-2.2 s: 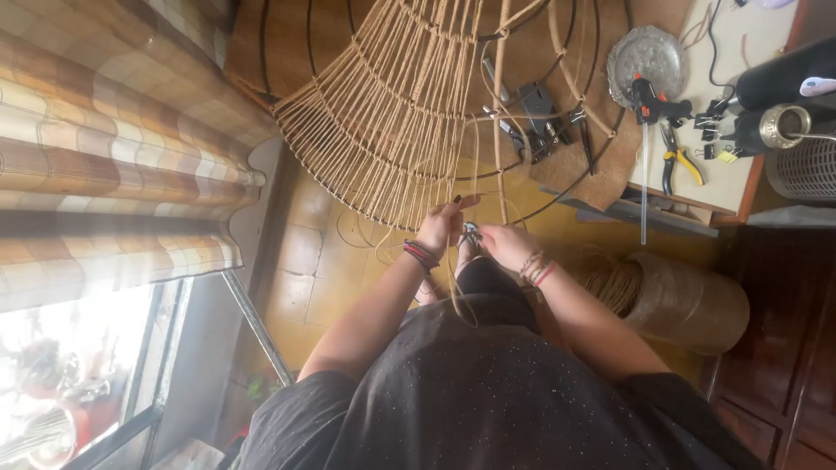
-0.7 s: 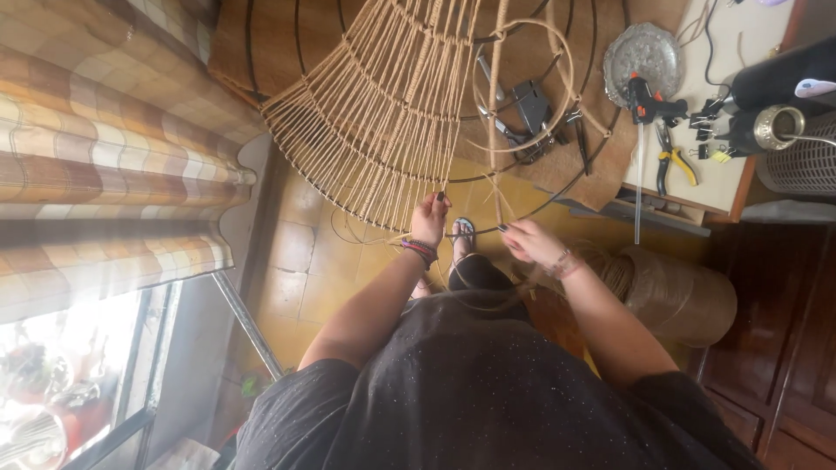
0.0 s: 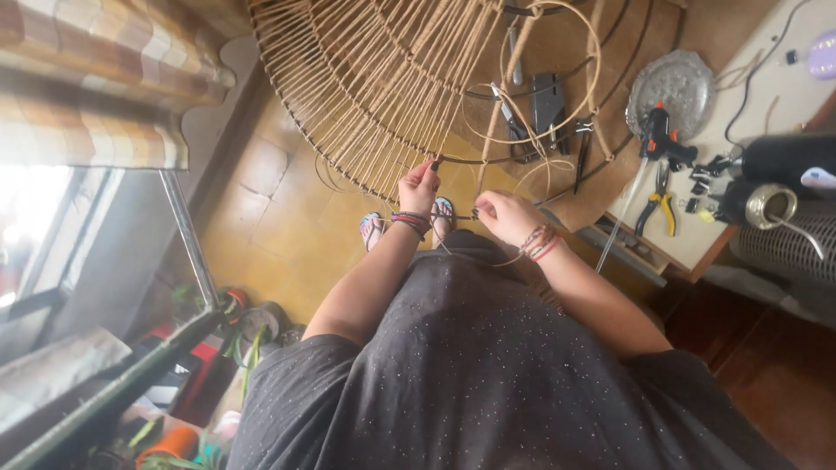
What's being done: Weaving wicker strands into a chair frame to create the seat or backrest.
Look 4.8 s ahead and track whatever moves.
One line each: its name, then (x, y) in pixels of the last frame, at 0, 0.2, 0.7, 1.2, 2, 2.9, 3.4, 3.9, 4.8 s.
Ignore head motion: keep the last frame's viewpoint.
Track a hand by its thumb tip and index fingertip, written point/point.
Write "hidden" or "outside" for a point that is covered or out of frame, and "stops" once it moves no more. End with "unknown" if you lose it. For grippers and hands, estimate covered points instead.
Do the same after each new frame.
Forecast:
long loose wicker strand: (460, 196) (455, 167) (441, 162) (446, 158) (466, 295) (458, 211) (519, 253) (420, 231) (429, 260)
left hand: (435, 164)/(438, 158) (437, 163)/(439, 158) (432, 166)/(441, 166) (457, 173)/(464, 182) (425, 221)/(432, 220) (421, 228)/(430, 233) (418, 227)/(427, 229) (418, 225)/(425, 224) (411, 235)/(430, 235)
right hand: (477, 211)/(477, 205) (471, 189)/(468, 185) (450, 162)/(439, 155) (441, 142)/(440, 139) (495, 280)/(484, 273) (526, 124)/(512, 137) (509, 284)/(513, 288) (431, 243)/(422, 239) (439, 261)/(435, 262)

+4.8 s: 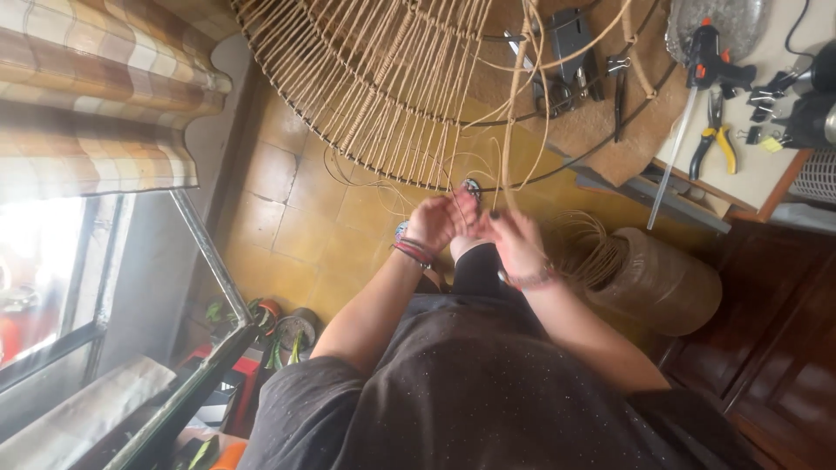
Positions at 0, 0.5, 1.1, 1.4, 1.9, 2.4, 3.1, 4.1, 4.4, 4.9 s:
long loose wicker strand: (473, 215) (576, 250) (461, 176) (472, 151) (480, 128) (476, 153) (469, 184) (511, 137) (497, 101) (496, 93)
left hand: (446, 192)/(467, 189) (444, 196)/(456, 194) (471, 145)/(465, 150) (452, 204)/(446, 190) (487, 139)/(478, 135) (475, 111)/(478, 109) (471, 186)/(479, 209) (476, 182)/(464, 151) (491, 167)/(469, 117) (493, 160)/(489, 145)
right hand: (487, 211)/(481, 214) (643, 206)/(643, 192) (462, 181)/(461, 190) (474, 146)/(471, 160) (479, 134)/(470, 130) (469, 202)/(466, 192) (475, 196)/(467, 179) (553, 124)/(543, 132) (517, 75)/(508, 72) (471, 84)/(470, 86)

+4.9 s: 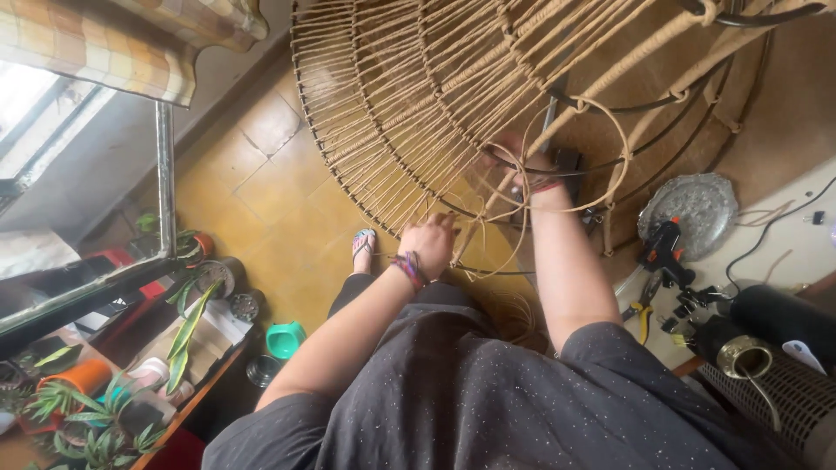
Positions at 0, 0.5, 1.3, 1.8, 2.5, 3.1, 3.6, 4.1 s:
long loose wicker strand: (486, 176) (502, 148) (504, 147) (505, 143) (492, 166) (484, 165) (486, 164) (491, 165)
black binder clip: (592, 214) (592, 214) (592, 214) (592, 214) (592, 214) (583, 205) (588, 205) (598, 241)
left hand: (453, 234)/(457, 218) (497, 202)/(510, 158) (505, 143)/(493, 146) (514, 132)/(504, 135) (474, 174)/(476, 177) (472, 169)/(472, 172) (473, 170)/(474, 172) (480, 176)/(483, 175)
right hand: (470, 156)/(468, 156) (487, 118)/(490, 119) (481, 122)/(488, 130) (479, 142)/(498, 114) (507, 206)/(517, 207) (581, 219)/(584, 220) (591, 214)/(582, 216) (605, 244)/(613, 246)

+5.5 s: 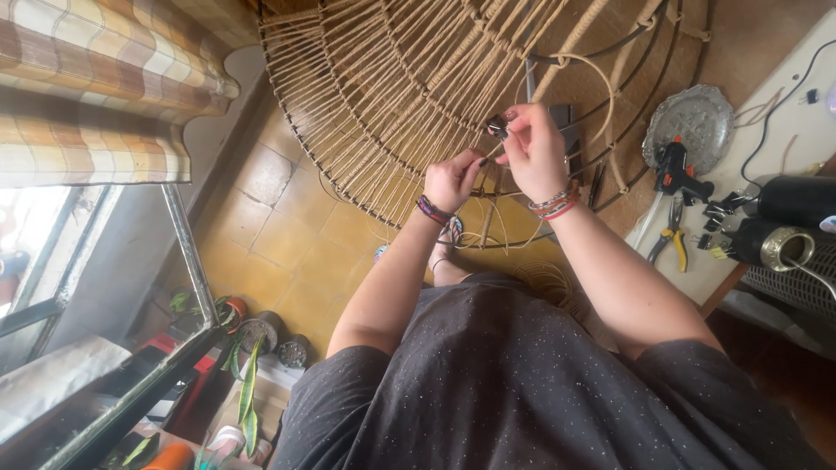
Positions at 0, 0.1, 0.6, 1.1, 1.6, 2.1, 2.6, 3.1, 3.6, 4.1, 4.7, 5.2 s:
wire frame with woven wicker: (477, 91) (477, 91) (477, 91) (477, 91) (477, 91) (477, 91) (477, 91) (477, 91) (477, 91) (477, 91) (534, 48) (523, 47)
long loose wicker strand: (490, 154) (490, 155) (495, 154) (497, 153) (491, 151) (495, 164) (480, 186) (481, 193) (483, 214) (491, 192) (470, 171) (470, 171)
black binder clip: (496, 125) (494, 128) (493, 129) (492, 134) (487, 132) (492, 101) stops
slim black snips: (596, 185) (596, 185) hidden hidden hidden hidden (610, 220) (629, 214) hidden hidden hidden hidden
left hand: (482, 160)/(482, 165) (482, 162)/(481, 166) (480, 163)/(482, 163) (481, 164)/(483, 164) (482, 162)/(481, 164) (473, 158)/(486, 149) (549, 177)/(540, 182) (594, 182)/(582, 189) (608, 196)/(597, 202) (641, 162)/(646, 159) outside outside
right hand: (511, 132)/(516, 131) (509, 130)/(512, 132) (506, 130)/(497, 131) (500, 131)/(496, 130) (495, 123)/(490, 130) (573, 180)/(553, 177) (598, 213)/(617, 209) (620, 229)/(622, 235) (622, 157)/(648, 140) (654, 157)/(680, 130) (607, 115)/(609, 131) (580, 143)/(576, 155)

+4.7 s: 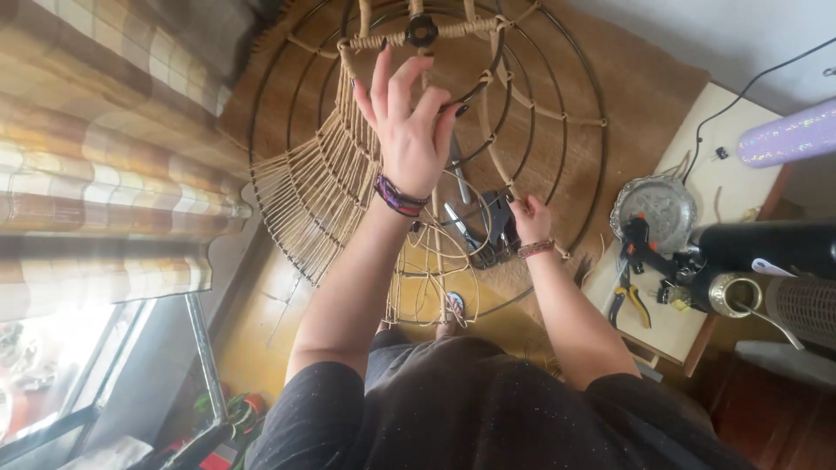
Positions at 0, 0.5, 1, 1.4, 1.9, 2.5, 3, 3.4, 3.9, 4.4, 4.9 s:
wire frame with woven wicker: (425, 163) (433, 158) (409, 158) (393, 193) stops
long loose wicker strand: (438, 261) (438, 261) (438, 261) (418, 281) (456, 313) (462, 265) (391, 301) (367, 314) (365, 327) (362, 331) (371, 326)
left hand: (454, 101)/(449, 111) (446, 86)/(438, 97) (348, 176)/(365, 166) (389, 280)/(398, 271) (363, 273)/(371, 266) (444, 262)/(440, 271) (361, 290)/(368, 292) (332, 324)/(356, 300) (310, 326)/(344, 315) (327, 318)/(353, 312) (324, 337)/(337, 348)
right hand: (513, 200)/(519, 212) (495, 225)/(496, 235) (469, 264)/(472, 257) (418, 278)/(411, 278) (460, 272)/(447, 275) (463, 272)/(453, 265) (370, 360)/(374, 359) (359, 353)/(353, 348) (347, 380)/(336, 374) (342, 381)/(340, 382) (351, 358)/(343, 359)

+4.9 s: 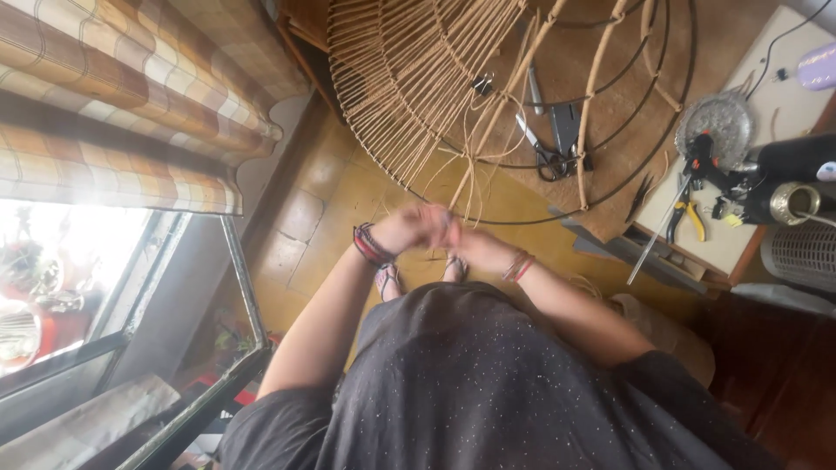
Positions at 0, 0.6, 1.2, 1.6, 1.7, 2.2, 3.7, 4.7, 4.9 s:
long loose wicker strand: (451, 228) (456, 224) (456, 222) (457, 211) (459, 215) (457, 222) (463, 212) (447, 232) (445, 215)
left hand: (439, 217)/(445, 232) (407, 245)/(404, 240) (466, 177)/(477, 175) (444, 208)/(450, 199) (463, 199)/(473, 198) (458, 205)/(467, 205) (462, 185)/(483, 180) (454, 214)/(456, 221) (421, 260)/(415, 262)
right hand: (458, 243)/(448, 245) (520, 172)/(501, 168) (462, 250)/(454, 260) (480, 215)/(474, 218) (463, 234)/(452, 235) (466, 239)/(458, 240) (473, 244)/(460, 246) (457, 267)/(445, 272) (523, 164)/(513, 159)

